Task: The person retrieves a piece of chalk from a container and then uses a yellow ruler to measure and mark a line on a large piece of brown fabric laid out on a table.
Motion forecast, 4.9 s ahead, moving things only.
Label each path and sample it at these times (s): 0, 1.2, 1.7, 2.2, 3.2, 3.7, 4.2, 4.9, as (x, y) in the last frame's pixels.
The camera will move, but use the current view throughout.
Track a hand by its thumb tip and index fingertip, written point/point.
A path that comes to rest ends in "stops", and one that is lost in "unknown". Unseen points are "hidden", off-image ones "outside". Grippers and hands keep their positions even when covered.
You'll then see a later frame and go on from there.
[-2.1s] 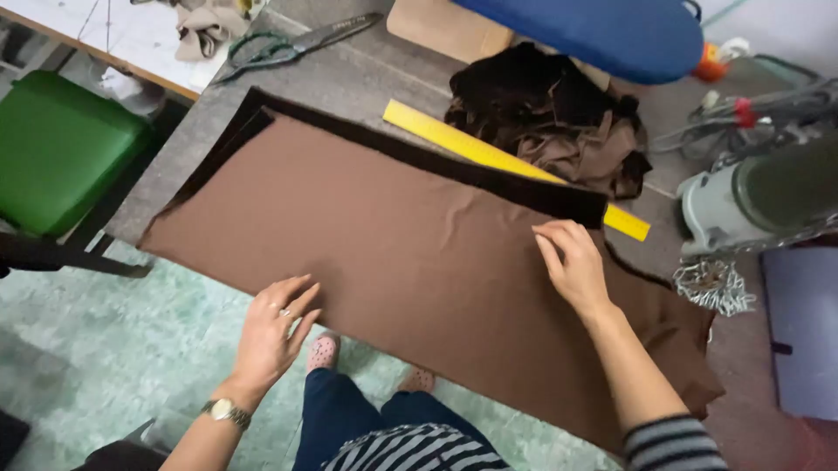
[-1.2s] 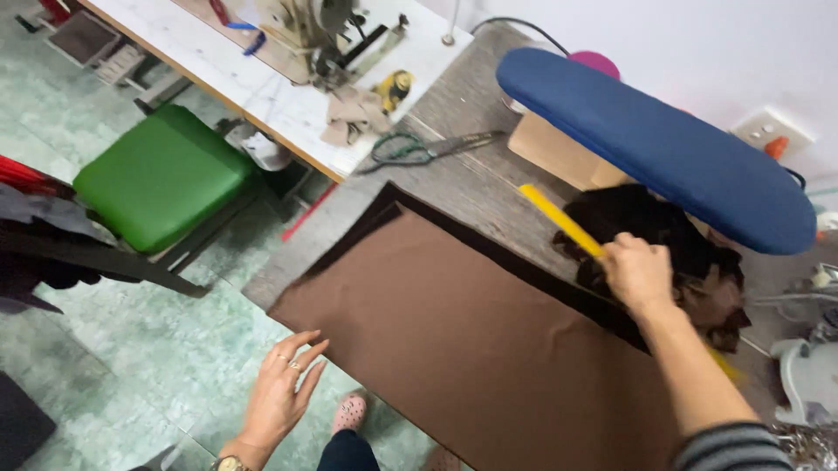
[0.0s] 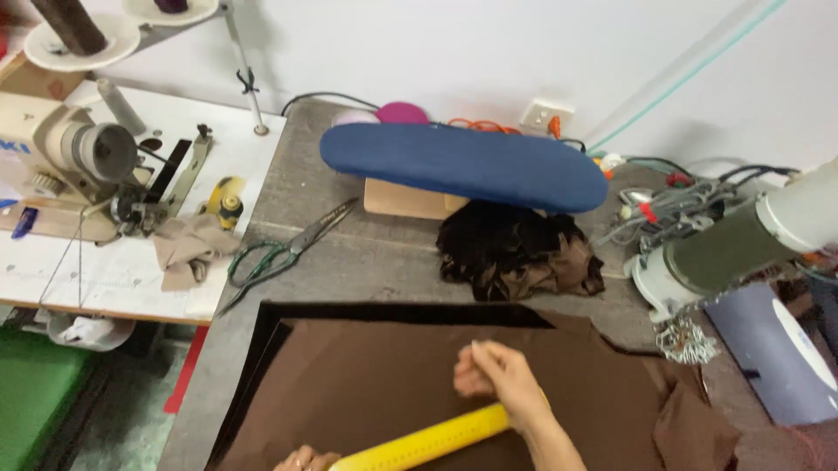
yellow ruler: (422, 446) hidden hidden (360, 437) (401, 415) stops
round container with lilac perforated lid: (355, 120) (334, 135) (308, 144) (273, 187) (384, 257) stops
small metal razor blade: hidden hidden hidden hidden (372, 238) (372, 233) (397, 218) (408, 219)
right hand: (473, 344)/(460, 360) (350, 129)/(354, 124) (288, 163)/(298, 109) (278, 221)/(252, 134) (387, 237)/(370, 236) (383, 239)/(382, 233) (403, 230)/(406, 225) (407, 230)/(414, 227)

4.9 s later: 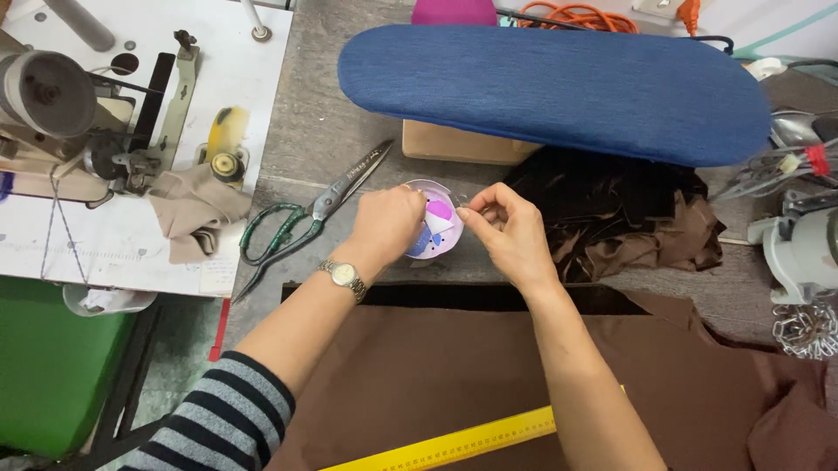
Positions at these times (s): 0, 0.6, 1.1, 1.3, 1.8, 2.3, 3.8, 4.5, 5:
white tailor's chalk piece: hidden hidden hidden (419, 211) (422, 222) (430, 228) (421, 211) stops
small metal razor blade: (463, 200) (459, 193) (459, 197) (466, 197) (450, 201) (451, 207) (428, 200) stops
left hand: (412, 221)/(412, 216) (392, 205)/(393, 200) (400, 212)/(397, 212) (417, 214)/(411, 210) (413, 223)/(420, 207) (424, 234)/(422, 216) (414, 213)/(417, 199) (409, 206)/(412, 198) (408, 209)/(413, 200)
right hand: (462, 216)/(471, 211) (459, 207)/(468, 206) (459, 212)/(467, 209) (467, 210)/(473, 208) (454, 211)/(454, 203) (456, 213)/(454, 207) (431, 209)/(434, 197) stops

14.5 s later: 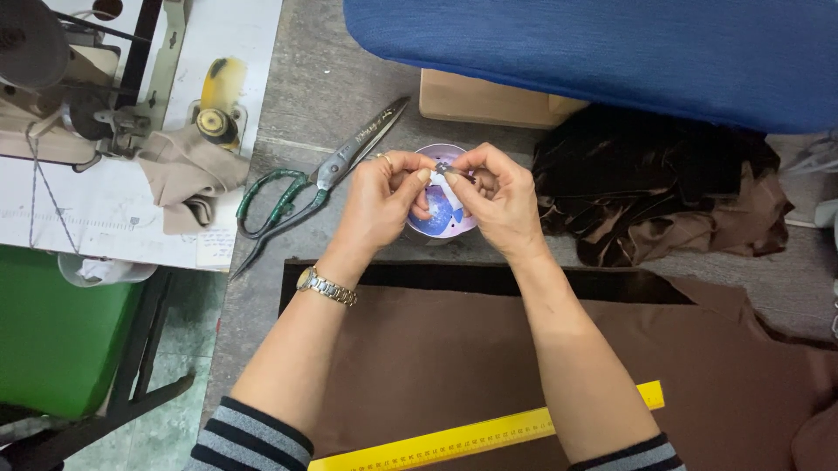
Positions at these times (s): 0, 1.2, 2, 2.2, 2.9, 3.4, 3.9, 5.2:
small metal razor blade: (445, 169) (442, 170) (450, 163) (439, 183) stops
right hand: (451, 178)/(454, 168) (449, 178)/(453, 169) (452, 173)/(454, 158) (445, 176)/(440, 173) (439, 180)/(441, 185) (440, 181)/(441, 184) (441, 179)/(441, 184) (446, 173)/(443, 173)

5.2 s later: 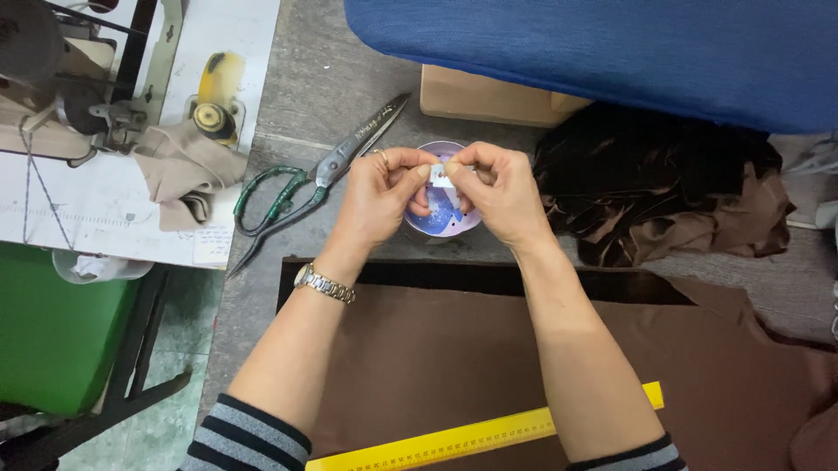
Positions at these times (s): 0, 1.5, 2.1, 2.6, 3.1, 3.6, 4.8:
yellow ruler: (481, 436) (481, 436) (481, 436) (481, 436) (481, 436) (478, 440) outside
white tailor's chalk piece: (436, 169) (659, 386) (678, 400) (666, 399) (672, 393) (676, 401) outside
small metal razor blade: (443, 177) (462, 186) (462, 186) (462, 186) hidden hidden hidden
left hand: (428, 169)/(438, 159) (410, 345)/(416, 305) (359, 393)/(358, 350) (257, 453)/(255, 455) outside outside outside
right hand: (447, 169)/(444, 169) (666, 392)/(664, 377) (687, 401)/(688, 394) (676, 400)/(672, 396) (679, 393)/(681, 396) (682, 397)/(682, 403) outside

